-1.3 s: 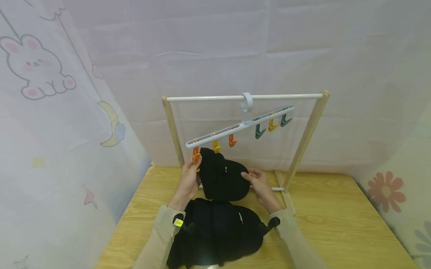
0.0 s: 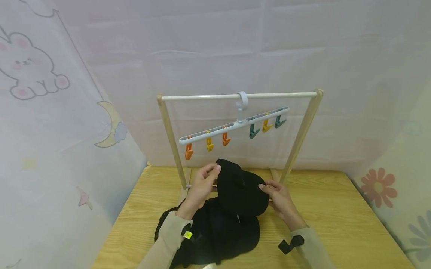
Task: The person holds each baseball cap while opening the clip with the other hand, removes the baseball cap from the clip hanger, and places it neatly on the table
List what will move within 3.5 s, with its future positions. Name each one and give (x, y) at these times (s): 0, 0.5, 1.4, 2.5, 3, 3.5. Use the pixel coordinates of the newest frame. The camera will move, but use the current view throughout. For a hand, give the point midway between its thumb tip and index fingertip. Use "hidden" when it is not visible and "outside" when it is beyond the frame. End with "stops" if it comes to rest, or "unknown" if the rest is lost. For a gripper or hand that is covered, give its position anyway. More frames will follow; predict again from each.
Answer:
black baseball cap: (240, 191) (245, 198) (249, 209) (250, 220) (249, 222) (249, 225)
left hand: (226, 169) (232, 176) (236, 189) (235, 202) (235, 207) (235, 212)
right hand: (266, 184) (269, 193) (276, 201) (274, 213) (274, 214) (273, 218)

